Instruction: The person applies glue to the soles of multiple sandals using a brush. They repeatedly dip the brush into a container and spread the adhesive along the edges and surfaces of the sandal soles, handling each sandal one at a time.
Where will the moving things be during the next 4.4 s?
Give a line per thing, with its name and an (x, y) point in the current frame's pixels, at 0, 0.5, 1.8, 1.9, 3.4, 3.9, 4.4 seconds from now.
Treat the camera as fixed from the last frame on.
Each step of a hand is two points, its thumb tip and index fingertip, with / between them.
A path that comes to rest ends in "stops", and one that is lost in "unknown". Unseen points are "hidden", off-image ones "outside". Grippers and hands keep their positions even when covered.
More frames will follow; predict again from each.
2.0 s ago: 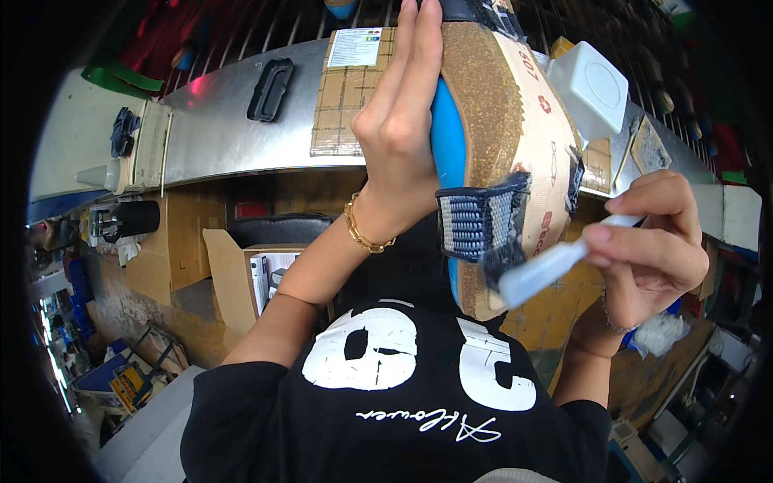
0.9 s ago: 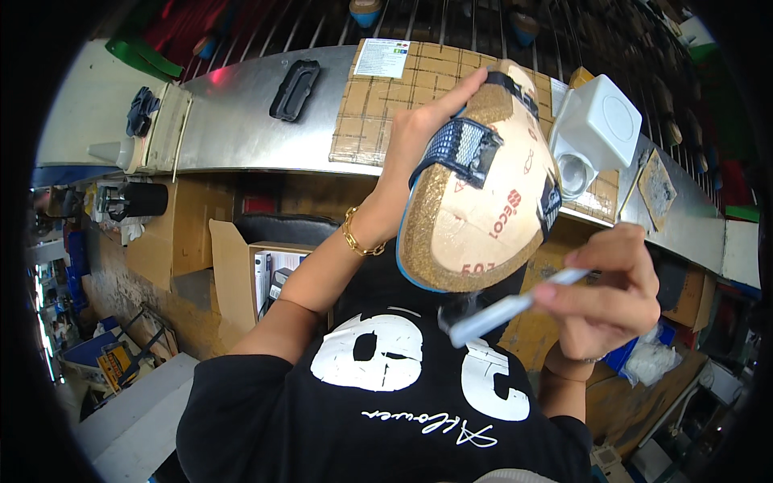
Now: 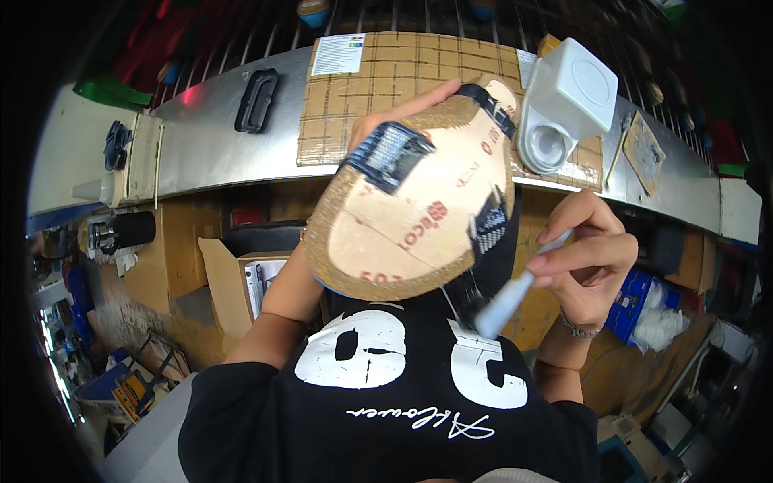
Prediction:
cork-soled sandal on blue last: (423, 193) (372, 141) (524, 185) (523, 184) (500, 166) (480, 175) (466, 175)
pale plastic glue brush: (522, 284) (580, 163) (608, 160) (609, 165) (576, 151) (539, 208) (535, 235)
left hand: (446, 151)/(452, 85) (270, 93)/(394, 77) (459, 157)/(501, 195) (459, 156)/(500, 195) (420, 68)/(528, 116) (369, 48)/(504, 63) (362, 40)/(489, 54)
right hand: (524, 286)/(536, 254) (590, 169)/(594, 163) (607, 167)/(633, 148) (605, 170)/(633, 151) (570, 159)/(595, 133) (551, 215)/(561, 185) (544, 251)/(555, 208)

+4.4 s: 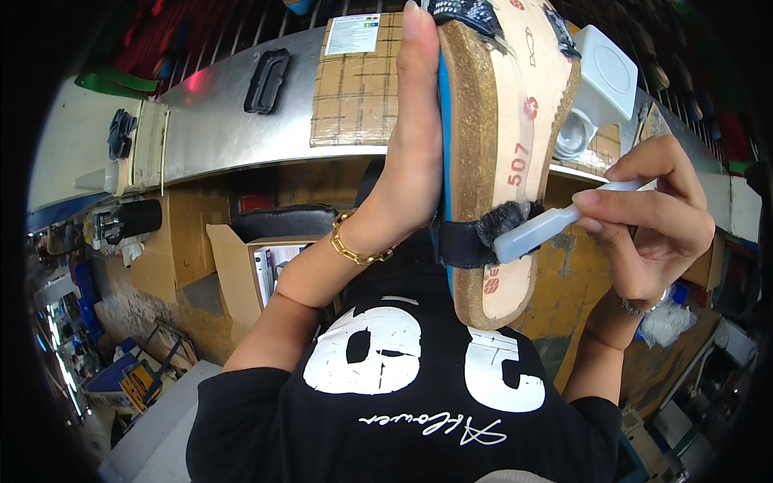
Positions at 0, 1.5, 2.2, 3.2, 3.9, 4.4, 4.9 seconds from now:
cork-soled sandal on blue last: (498, 151) (431, 95) (479, 139) (462, 127) (428, 84) outside outside
pale plastic glue brush: (565, 217) (524, 250) (524, 242) (524, 202) (540, 132) (641, 173) (687, 118)
left hand: (393, 3)/(517, 31) (302, 16)/outside (460, 26)/(505, 56) (432, 20)/(485, 42) outside/(458, 20) outside outside
right hand: (574, 234)/(586, 189) (547, 227)/(544, 209) (525, 239)/(529, 213) (521, 216)/(524, 190) (563, 140)/(568, 121) (644, 183)/(632, 174) (685, 124)/(672, 137)

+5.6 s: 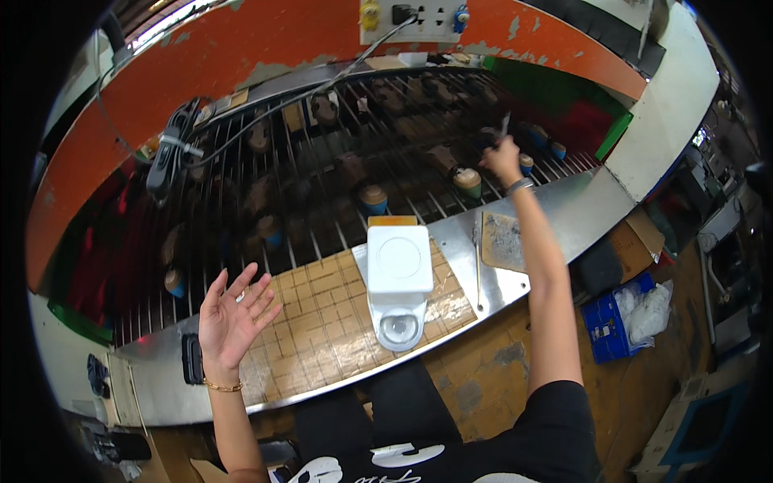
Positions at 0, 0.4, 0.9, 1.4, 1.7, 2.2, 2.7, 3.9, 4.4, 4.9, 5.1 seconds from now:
cork-soled sandal on green last: (455, 170) (455, 174) (493, 189) (306, 423) (220, 386) (211, 399) (326, 407) (325, 426) (321, 426) (304, 417) (298, 421)
pale plastic glue brush: (502, 133) (476, 158) (543, 190) (498, 310) (435, 324) (430, 326) (429, 317) (386, 364) (389, 411) (359, 377) (356, 372)
left hand: (221, 272)/(257, 262) (239, 301)/(269, 293) (320, 351)/(333, 356) (370, 448)/(393, 360) (256, 429)/(212, 345) (243, 394)/(171, 343) (331, 385)/(278, 354) (329, 398)/(299, 377) (324, 400)/(285, 385) (300, 385)/(263, 374) (296, 388)/(270, 379)
right hand: (471, 152)/(490, 147) (460, 198)/(483, 168) (545, 195)/(537, 186) (485, 364)/(474, 327) (445, 327)/(443, 319) (435, 329)/(436, 322) (440, 323)/(437, 313) (407, 363)/(386, 357) (403, 391)/(382, 383) (381, 383)/(368, 373) (379, 379)/(359, 376)

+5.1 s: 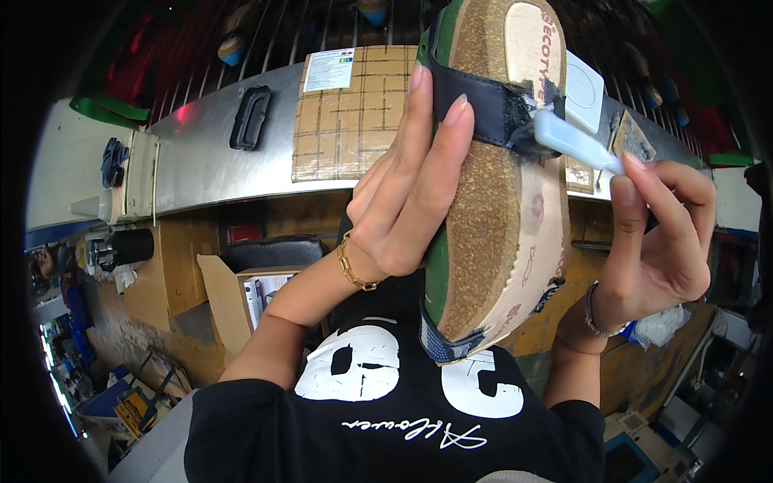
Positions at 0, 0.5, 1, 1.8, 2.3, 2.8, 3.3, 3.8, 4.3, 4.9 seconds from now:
cork-soled sandal on green last: (495, 181) (489, 178) (478, 185) (483, 189) (466, 153) (470, 167) (472, 167) (453, 163) (435, 177) (419, 192)
pale plastic glue brush: (592, 150) (572, 235) (542, 284) (544, 276) (548, 211) (551, 222) (539, 262) (489, 288) (490, 317) (517, 262)
left hand: (462, 143)/(463, 101) (445, 139)/(436, 80) (461, 132)/(419, 62) (476, 147)/(444, 64) (449, 121)/(395, 43) (458, 123)/(411, 33) (458, 139)/(411, 43) (435, 130)/(392, 43) (424, 125)/(407, 56) (428, 140)/(406, 69)
right hand: (599, 176)/(621, 153) (573, 237)/(595, 214) (555, 283)/(566, 263) (559, 286)/(572, 256) (563, 209)/(569, 184) (554, 225)/(573, 207) (549, 266)/(564, 235) (522, 278)/(510, 265) (511, 293)/(505, 287) (528, 252)/(532, 236)

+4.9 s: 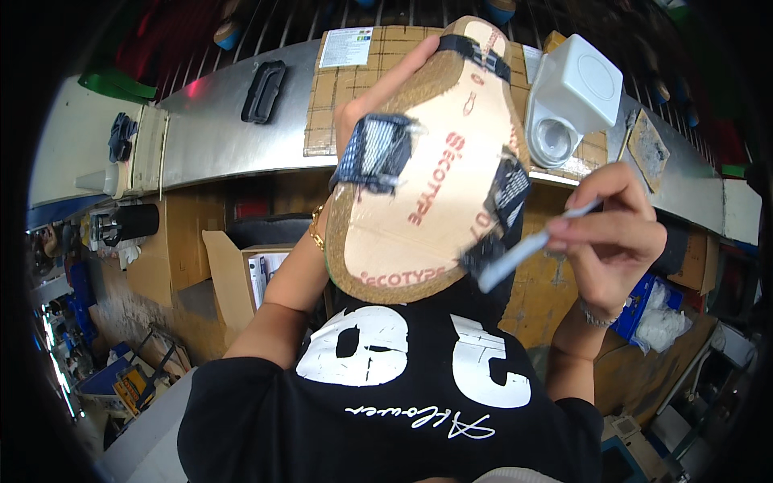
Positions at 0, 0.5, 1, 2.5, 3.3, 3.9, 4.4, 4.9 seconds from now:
cork-soled sandal on green last: (435, 169) (458, 160) (480, 166) (510, 169) (532, 183) (512, 154) (512, 166) (494, 178)
pale plastic glue brush: (534, 244) (593, 200) (554, 149) (588, 150) (599, 200) (567, 132) (589, 148) (553, 218)
left hand: (447, 117)/(427, 46) (452, 121)/(436, 38) (473, 135)/(469, 46) (456, 84)/(527, 113) (480, 113)/(548, 161) (438, 51)/(538, 80) (438, 39)/(554, 86) (371, 15)/(520, 47)
right hand: (545, 235)/(551, 216) (606, 204)/(606, 183) (573, 153)/(569, 139) (606, 159)/(621, 144) (618, 190)/(628, 176) (584, 154)/(601, 137) (599, 156)/(615, 141) (565, 221)/(579, 195)

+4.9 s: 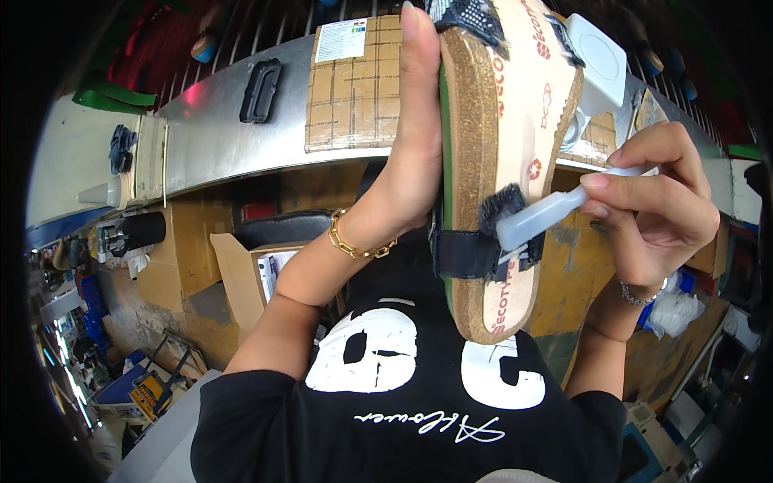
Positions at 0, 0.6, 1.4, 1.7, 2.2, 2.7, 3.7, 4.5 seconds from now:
cork-soled sandal on green last: (501, 163) (486, 160) (435, 114) (428, 113) (463, 137) (463, 144) (647, 2) (537, 8)
pale plastic glue brush: (565, 203) (551, 267) (527, 254) (530, 257) (522, 219) (524, 232) (692, 71) outside
left hand: outside/(519, 25) (348, 17)/(506, 24) (285, 39)/(389, 9) (295, 24)/(400, 7) (374, 5)/(474, 27) (401, 5)/(497, 40) unknown
right hand: (578, 206)/(592, 177) (559, 274)/(570, 229) (537, 236)/(553, 207) (543, 243)/(545, 229) (535, 227)/(538, 210) (532, 237)/(540, 214) (667, 40)/(682, 54) (558, 24)/outside

